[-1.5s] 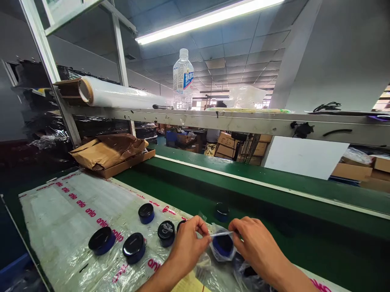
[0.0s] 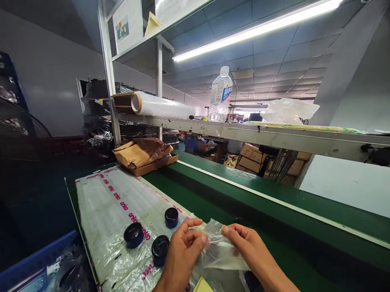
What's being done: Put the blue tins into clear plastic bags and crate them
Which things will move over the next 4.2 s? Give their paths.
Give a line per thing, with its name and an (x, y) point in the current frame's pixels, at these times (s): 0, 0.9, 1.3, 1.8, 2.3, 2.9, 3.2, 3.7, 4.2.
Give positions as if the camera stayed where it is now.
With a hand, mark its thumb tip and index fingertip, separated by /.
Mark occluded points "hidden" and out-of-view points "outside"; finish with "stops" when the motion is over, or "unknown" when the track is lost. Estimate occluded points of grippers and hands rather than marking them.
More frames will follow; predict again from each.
clear plastic bag: (219, 247) (218, 243) (220, 241) (221, 239) (215, 238) (211, 217) (210, 223) (215, 234) (217, 238)
left hand: (211, 237)/(204, 224) (211, 240)/(203, 215) (209, 240)/(215, 222) (214, 254)/(213, 222) (205, 229)/(205, 212) (199, 219)/(205, 209) (199, 226)/(204, 216) (199, 238)/(210, 228) (195, 244)/(210, 222)
right hand: (222, 225)/(224, 242) (207, 235)/(211, 244) (215, 229)/(211, 241) (218, 230)/(220, 243) (223, 232)/(229, 242) (221, 223)/(220, 226) (222, 232)/(220, 235) (227, 251)/(223, 258) (224, 258)/(221, 262)

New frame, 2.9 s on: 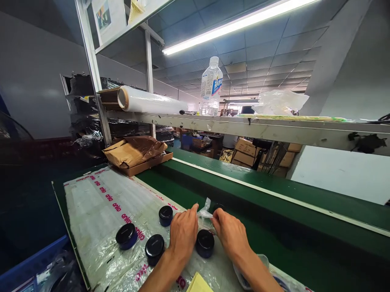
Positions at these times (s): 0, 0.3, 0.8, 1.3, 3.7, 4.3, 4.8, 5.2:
blue tin: (205, 243) (205, 243) (205, 243) (207, 244) (231, 245) stops
clear plastic bag: (205, 213) (205, 219) (210, 230) (212, 234) (236, 244) stops
clear plastic bag: hidden hidden hidden hidden hidden hidden outside (219, 240)
left hand: (193, 217)/(199, 206) (194, 223)/(198, 213) (193, 236)/(204, 225) (189, 242)/(203, 219) unknown
right hand: (215, 219)/(214, 222) (216, 227)/(214, 231) (222, 246)/(218, 254) (219, 253)/(216, 257) unknown

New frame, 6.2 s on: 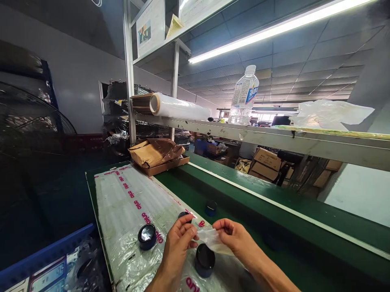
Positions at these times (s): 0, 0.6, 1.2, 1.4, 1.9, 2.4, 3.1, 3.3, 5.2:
clear plastic bag: (210, 238) (208, 229) (208, 224) (210, 223) (207, 223) (206, 229) (211, 238) (213, 242) (210, 255)
left hand: (198, 225)/(192, 218) (203, 232)/(209, 216) (194, 221)/(193, 209) (196, 225)/(197, 212) (196, 232)/(200, 218) (193, 235)/(201, 225) (190, 250)/(204, 235) (190, 254)/(205, 239) (190, 260)/(199, 266)
right hand: (214, 236)/(213, 234) (211, 223)/(206, 223) (212, 241)/(217, 242) (204, 231)/(207, 234) (214, 228)/(211, 232) (214, 231)/(210, 233) (221, 258)/(215, 262) (223, 264)/(216, 269) (219, 276)/(212, 275)

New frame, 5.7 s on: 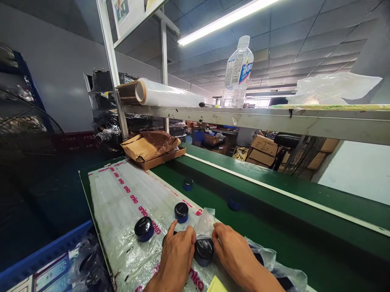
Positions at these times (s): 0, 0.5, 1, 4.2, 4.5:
blue tin: (204, 251) (204, 250) (204, 249) (213, 236) (213, 236)
clear plastic bag: (205, 229) (214, 240) (210, 244) (212, 234) (212, 234)
clear plastic bag: hidden hidden hidden (289, 277) (226, 241)
left hand: (187, 241)/(195, 245) (187, 252)/(196, 261) (189, 257)/(195, 269) outside/(283, 268) (232, 255)/(220, 236)
right hand: (217, 236)/(214, 244) (221, 264)/(212, 264) (218, 272)/(212, 269) (299, 266)/(295, 278) (229, 225)/(229, 227)

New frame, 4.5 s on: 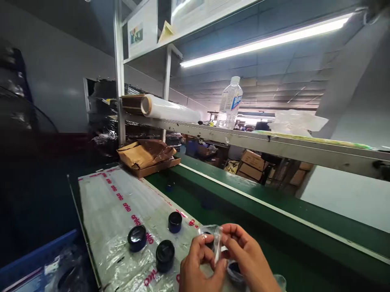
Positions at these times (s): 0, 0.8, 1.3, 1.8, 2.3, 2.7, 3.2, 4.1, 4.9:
clear plastic bag: (218, 246) (189, 237) (184, 238) (180, 218) (173, 200) (176, 212) (175, 214) (176, 215) (177, 227)
left hand: (223, 259)/(213, 242) (198, 257)/(188, 227) (180, 233)/(176, 224) (172, 213)/(170, 204) (164, 203)/(170, 190) (164, 220)/(172, 199) (163, 225)/(173, 205) (164, 224)/(172, 203) (157, 231)/(176, 210)
right hand: (222, 230)/(222, 233) (189, 238)/(198, 246) (186, 223)/(190, 237) (188, 211)/(187, 214) (177, 203)/(179, 200) (180, 218)/(182, 215) (181, 226)/(184, 227) (185, 226)/(185, 228) (179, 241)/(182, 237)

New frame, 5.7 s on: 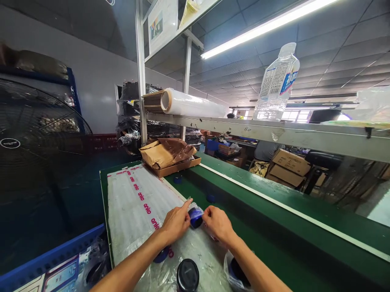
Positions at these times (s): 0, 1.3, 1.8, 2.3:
blue tin: (196, 217) (199, 231) hidden hidden
clear plastic bag: (195, 214) (200, 228) hidden hidden
blue tin: (211, 197) (210, 187) (301, 230) hidden
blue tin: (178, 178) hidden hidden (366, 272)
left hand: (186, 220)/(192, 200) (188, 172)/(186, 168) unknown
right hand: (200, 218)/(203, 215) (203, 191)/(205, 186) (287, 246)/(285, 212) unknown

